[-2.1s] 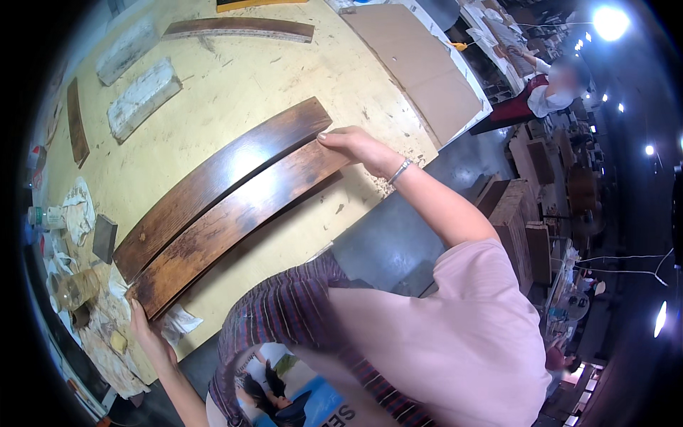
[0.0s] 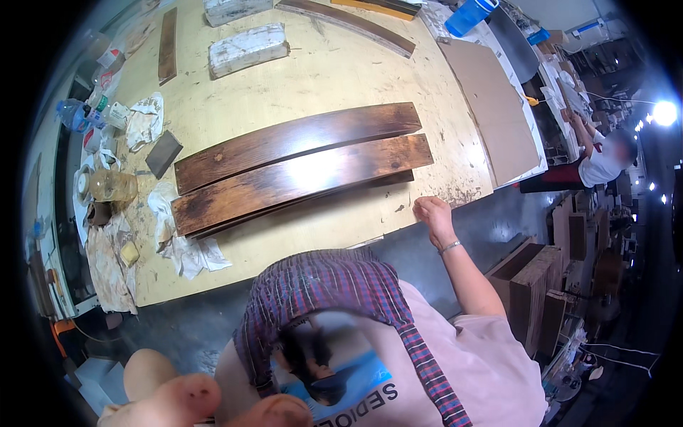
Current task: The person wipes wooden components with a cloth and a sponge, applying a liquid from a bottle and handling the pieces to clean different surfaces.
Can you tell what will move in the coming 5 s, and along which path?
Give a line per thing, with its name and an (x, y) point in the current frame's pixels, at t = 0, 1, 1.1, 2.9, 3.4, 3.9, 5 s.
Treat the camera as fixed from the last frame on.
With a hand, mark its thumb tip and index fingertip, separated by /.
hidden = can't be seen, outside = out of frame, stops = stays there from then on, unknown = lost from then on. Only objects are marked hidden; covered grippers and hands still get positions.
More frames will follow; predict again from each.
stack of curved wooden slats: (301, 177) (301, 177) (301, 177) (301, 177) (301, 177) (318, 174) (327, 170)
left hand: outside/(256, 410) outside outside outside outside/(260, 368) (166, 227)/(166, 219) (167, 216)/(181, 207)
right hand: (420, 201)/(417, 201) (422, 205)/(419, 206) (414, 203)/(411, 203) (411, 206)/(412, 205) (418, 193)/(416, 194) (428, 138)/(410, 140) (428, 135)/(409, 139)

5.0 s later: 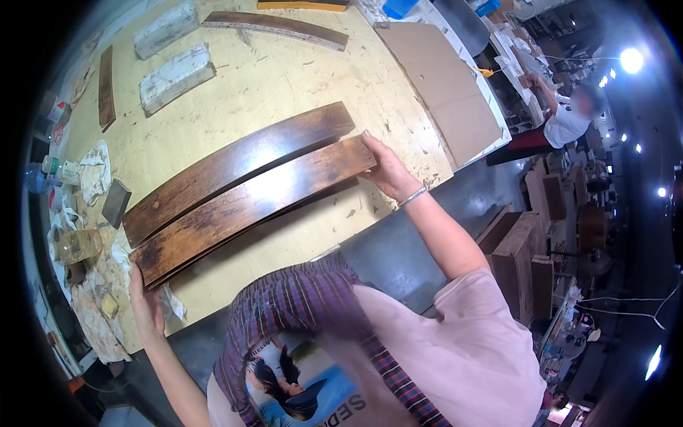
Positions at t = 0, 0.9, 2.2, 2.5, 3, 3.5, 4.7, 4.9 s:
stack of curved wooden slats: (249, 203) (253, 201) (284, 261) (278, 256) (283, 245) (284, 245) (267, 254) (269, 255)
white wiping cloth: (169, 302) (169, 302) (169, 302) (169, 302) (169, 302) (143, 272) (129, 282) (119, 311)
left hand: (129, 268)/(141, 254) (130, 269)/(141, 259) (178, 268)/(185, 282) (174, 272)/(182, 281) (183, 285)/(176, 282) (160, 290)/(153, 281) (86, 312)/(87, 304) (60, 324)/(63, 315)
right hand: (366, 133)/(347, 140) (355, 131)/(338, 143) (361, 190)/(369, 201) (366, 192)/(368, 195) (370, 198)/(362, 187) (376, 194)/(362, 181) (334, 229)/(340, 187) (307, 267)/(286, 221)

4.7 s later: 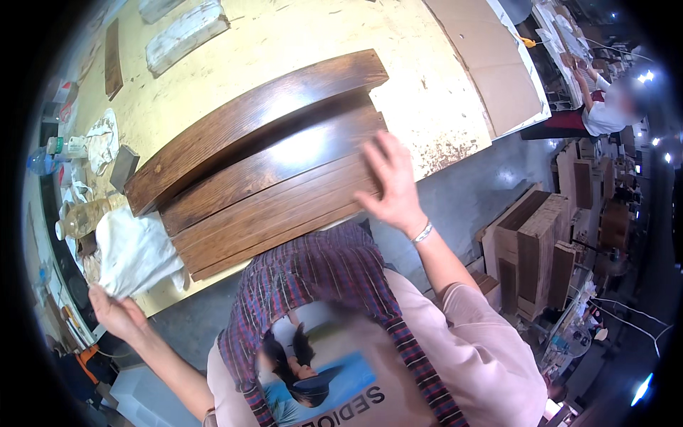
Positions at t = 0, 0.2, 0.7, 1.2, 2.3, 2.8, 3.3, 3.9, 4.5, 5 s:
stack of curved wooden slats: (283, 217) (284, 218) (300, 211) (305, 210) (292, 210) stops
stack of curved wooden slats: (269, 165) (269, 165) (283, 158) (293, 157) (275, 162) (269, 167) (282, 178) (278, 173) (275, 162) (275, 162)
white wiping cloth: (133, 252) (123, 283) (163, 258) stops
left hand: (93, 286)/(94, 277) (67, 303)/(70, 293) (202, 213)/(195, 192) (207, 201)/(201, 181) (168, 211)/(163, 209) (158, 204)/(164, 215) (166, 204)/(168, 216) (163, 214)/(164, 220) (174, 217)/(162, 193) (132, 206)/(147, 185)
right hand: (358, 192)/(368, 145) (326, 232)/(305, 181) (316, 231)/(285, 188) (315, 223)/(288, 192) (352, 120)/(368, 104) (352, 117)/(371, 124) (351, 119)/(367, 130) (375, 118)/(376, 107) (365, 99)/(363, 66) (384, 79)/(364, 68)

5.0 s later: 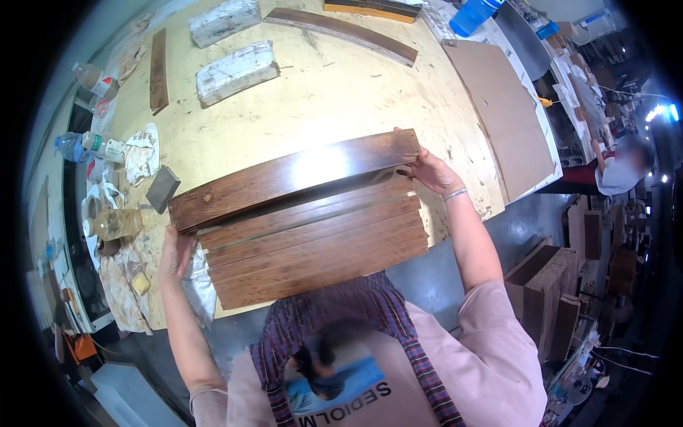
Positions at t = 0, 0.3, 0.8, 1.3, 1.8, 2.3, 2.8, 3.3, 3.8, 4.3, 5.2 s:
stack of curved wooden slats: (304, 213) (304, 213) (304, 213) (304, 213) (304, 213) (304, 213) (304, 213) (304, 213) (322, 209) (319, 211) (312, 216)
stack of curved wooden slats: (293, 174) (295, 173) (295, 173) (294, 162) (304, 163) (307, 165) (305, 168) (314, 162) (320, 166) (312, 166) (298, 165)
left hand: (170, 228)/(183, 210) (177, 223)/(192, 210) (171, 220)/(182, 207) (165, 207)/(177, 201) (180, 173)/(194, 188) (195, 176)/(201, 207) (206, 174)/(205, 176) (204, 185)/(196, 166) (182, 240)/(194, 224) unknown
right hand: (416, 153)/(398, 135) (412, 148)/(397, 141) (412, 155)/(391, 144) (398, 141)/(390, 138) (389, 122)/(384, 141) (381, 126)/(388, 157) (377, 125)/(374, 133) (414, 127)/(396, 119) (421, 180)/(409, 162) unknown

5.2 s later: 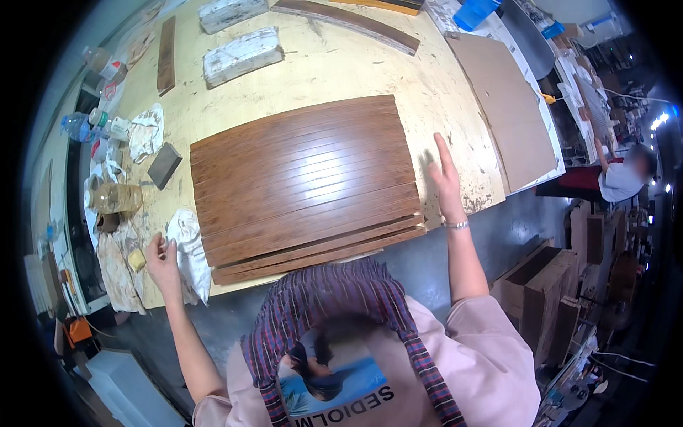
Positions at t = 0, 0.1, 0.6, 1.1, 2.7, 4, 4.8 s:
stack of curved wooden slats: (317, 233) (316, 235) (311, 227) (313, 219) (305, 223) stops
stack of curved wooden slats: (309, 190) (309, 190) (306, 190) (309, 181) (296, 179) stops
white wiping cloth: (189, 251) (188, 254) (186, 248) (189, 248) (132, 299) (126, 274) (112, 275)
plastic bottle of yellowish liquid: (114, 197) (114, 197) (114, 197) (114, 197) (114, 197) (148, 201) (129, 207)
left hand: (173, 243)/(162, 234) (181, 257)/(167, 249) (187, 256)/(184, 257) (177, 257)/(177, 261) (157, 270)/(151, 260) (134, 253)/(140, 243) (127, 268)/(132, 253)
right hand: (404, 181)/(419, 139) (393, 213)/(398, 165) (323, 241)/(292, 226) (317, 232)/(288, 217) (135, 261)/(147, 252) (149, 208)/(141, 204) (139, 210)/(125, 195)

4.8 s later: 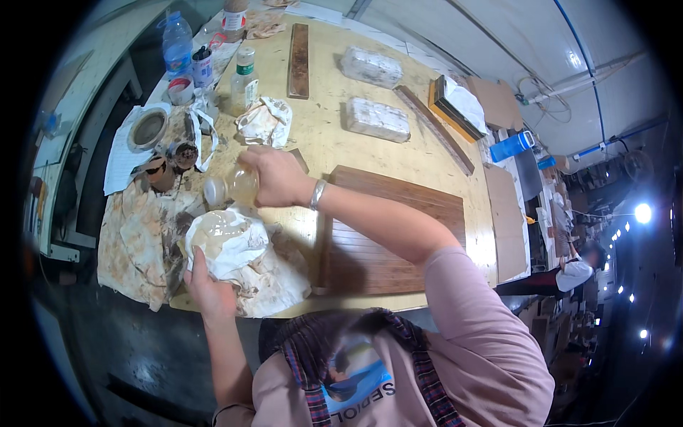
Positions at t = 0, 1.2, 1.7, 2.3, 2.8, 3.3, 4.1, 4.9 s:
white wiping cloth: (240, 254) (310, 193) (305, 212) (310, 203) (280, 264) (291, 275) (308, 243) (327, 244)
plastic bottle of yellowish liquid: (245, 184) (229, 166) stops
left hand: (196, 247)/(203, 233) (323, 203)/(337, 183) (315, 216)/(330, 193) (317, 220)/(332, 199) (276, 278)/(274, 271) (299, 291)/(294, 279) (333, 275)/(336, 255) (345, 273)/(357, 253)
right hand: (256, 195)/(246, 167) (382, 195)/(394, 180) (382, 196)/(396, 180) (382, 196)/(397, 180) (448, 233)/(460, 216) (442, 271)/(461, 245) (396, 294)/(407, 250) (395, 296)/(405, 253)

